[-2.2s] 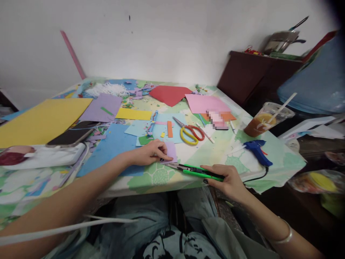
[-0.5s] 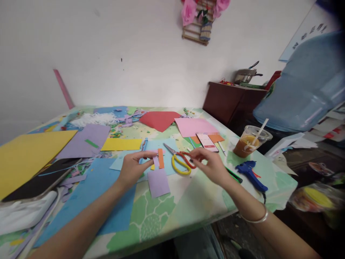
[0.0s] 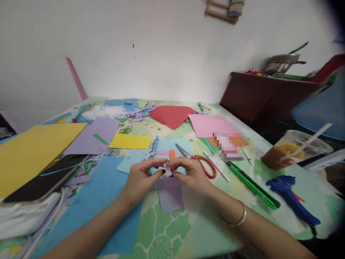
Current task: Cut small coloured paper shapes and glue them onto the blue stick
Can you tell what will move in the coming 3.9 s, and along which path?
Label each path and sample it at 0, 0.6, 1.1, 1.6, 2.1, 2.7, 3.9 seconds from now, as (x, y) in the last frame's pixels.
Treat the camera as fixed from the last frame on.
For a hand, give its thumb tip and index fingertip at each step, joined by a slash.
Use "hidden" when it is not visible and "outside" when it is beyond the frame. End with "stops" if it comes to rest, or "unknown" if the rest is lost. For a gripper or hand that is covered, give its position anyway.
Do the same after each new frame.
left hand: (164, 170)/(167, 161) (169, 175)/(171, 169) (167, 175)/(170, 166) (167, 173)/(170, 167) (168, 173)/(170, 167) (168, 172)/(166, 154) (169, 170)/(169, 173)
right hand: (171, 172)/(168, 169) (173, 172)/(170, 171) (175, 170)/(170, 172) (171, 173)/(173, 172) (172, 176)/(173, 172) (172, 170)/(178, 167) (175, 172)/(177, 171)

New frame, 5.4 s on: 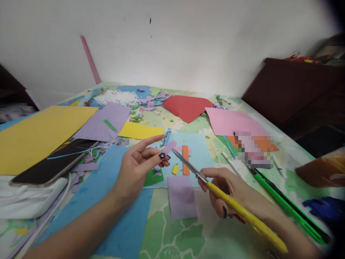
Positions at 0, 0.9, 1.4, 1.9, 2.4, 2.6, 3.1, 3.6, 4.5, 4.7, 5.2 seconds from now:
scissors with red and yellow handles: (210, 186) (202, 190) (201, 190) (200, 190) (206, 174) (207, 173) (208, 180) (210, 179) (198, 188) stops
small purple paper strip: (169, 148) (170, 155) (169, 155) (168, 155) (166, 155) (168, 154) (188, 184) (189, 180) (171, 159) stops
left hand: (166, 152)/(164, 135) (169, 158)/(168, 143) (168, 159)/(167, 144) (168, 158)/(167, 143) (170, 157)/(171, 150) (170, 156)/(172, 154) (190, 189)/(189, 189) (192, 182)/(191, 186) (171, 161)/(168, 163) stops
right hand: (208, 209)/(205, 193) (191, 212)/(196, 197) (190, 212)/(195, 196) (192, 209)/(194, 196) (194, 182)/(200, 176) (194, 184)/(200, 176) (192, 193)/(199, 175) (189, 186)/(201, 173) (187, 199)/(197, 188) stops

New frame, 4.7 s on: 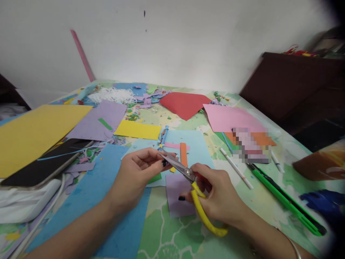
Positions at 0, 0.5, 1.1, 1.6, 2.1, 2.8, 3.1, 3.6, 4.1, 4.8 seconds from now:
scissors with red and yellow handles: (195, 185) (195, 186) (197, 189) (198, 188) (198, 188) (201, 181) (201, 179) (197, 181) (194, 183) (194, 184)
small purple paper strip: (168, 158) (169, 159) (162, 163) (162, 162) (162, 162) (165, 160) (163, 155) (166, 152) (169, 158) (169, 159)
left hand: (168, 160)/(167, 161) (169, 161)/(167, 162) (163, 169)/(168, 166) (162, 166)/(165, 164) (161, 164)/(162, 162) (164, 160)/(165, 159) (162, 152)/(161, 154) (166, 154)/(166, 151) (172, 159)/(173, 158) (172, 161)/(172, 160)
right hand: (187, 195)/(193, 185) (188, 195)/(193, 185) (191, 196)/(196, 188) (190, 197)/(196, 188) (190, 196)/(196, 188) (191, 191)/(200, 183) (191, 189)/(202, 181) (191, 191)/(197, 182) (190, 190)/(195, 183) (191, 191)/(198, 186)

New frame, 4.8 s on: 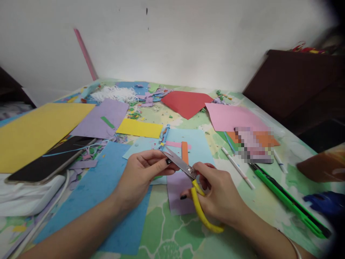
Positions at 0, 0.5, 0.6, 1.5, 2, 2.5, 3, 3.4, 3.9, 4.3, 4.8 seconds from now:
left hand: (173, 159)/(173, 158) (170, 159)/(171, 157) (169, 159)/(169, 158) (168, 158)/(167, 156) (169, 155)/(169, 153) (171, 156)/(170, 156) (173, 159)/(170, 158) (171, 158)/(170, 156) (170, 157)/(168, 154) stops

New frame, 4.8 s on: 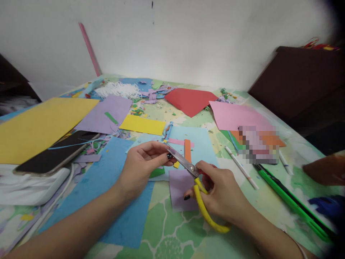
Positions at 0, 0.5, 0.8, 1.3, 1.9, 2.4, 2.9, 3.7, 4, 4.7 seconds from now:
left hand: (173, 154)/(170, 150) (174, 154)/(172, 152) (173, 154)/(171, 151) (173, 154)/(170, 151) (170, 151)/(162, 145) (171, 152)/(164, 146) stops

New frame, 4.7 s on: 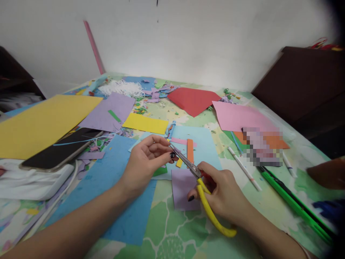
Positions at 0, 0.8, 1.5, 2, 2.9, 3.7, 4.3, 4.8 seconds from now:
scissors with red and yellow handles: (201, 181) (201, 181) (201, 180) (201, 180) (201, 179) (208, 161) (219, 160) (219, 160)
small purple paper strip: (174, 152) (173, 150) (172, 149) (170, 149) (168, 148) (179, 159) (192, 172) (193, 175)
left hand: (176, 153)/(169, 146) (174, 151)/(167, 145) (172, 150)/(165, 143) (172, 149)/(166, 142) (169, 148)/(164, 140) (180, 159)/(182, 158) (194, 173)/(187, 163) (193, 176)/(186, 165)
right hand: (192, 191)/(201, 186) (192, 190)/(203, 185) (194, 189)/(203, 185) (193, 189)/(201, 183) (195, 185)/(202, 181) (211, 167)/(208, 158) (194, 174)/(192, 172) (195, 176)/(194, 175)

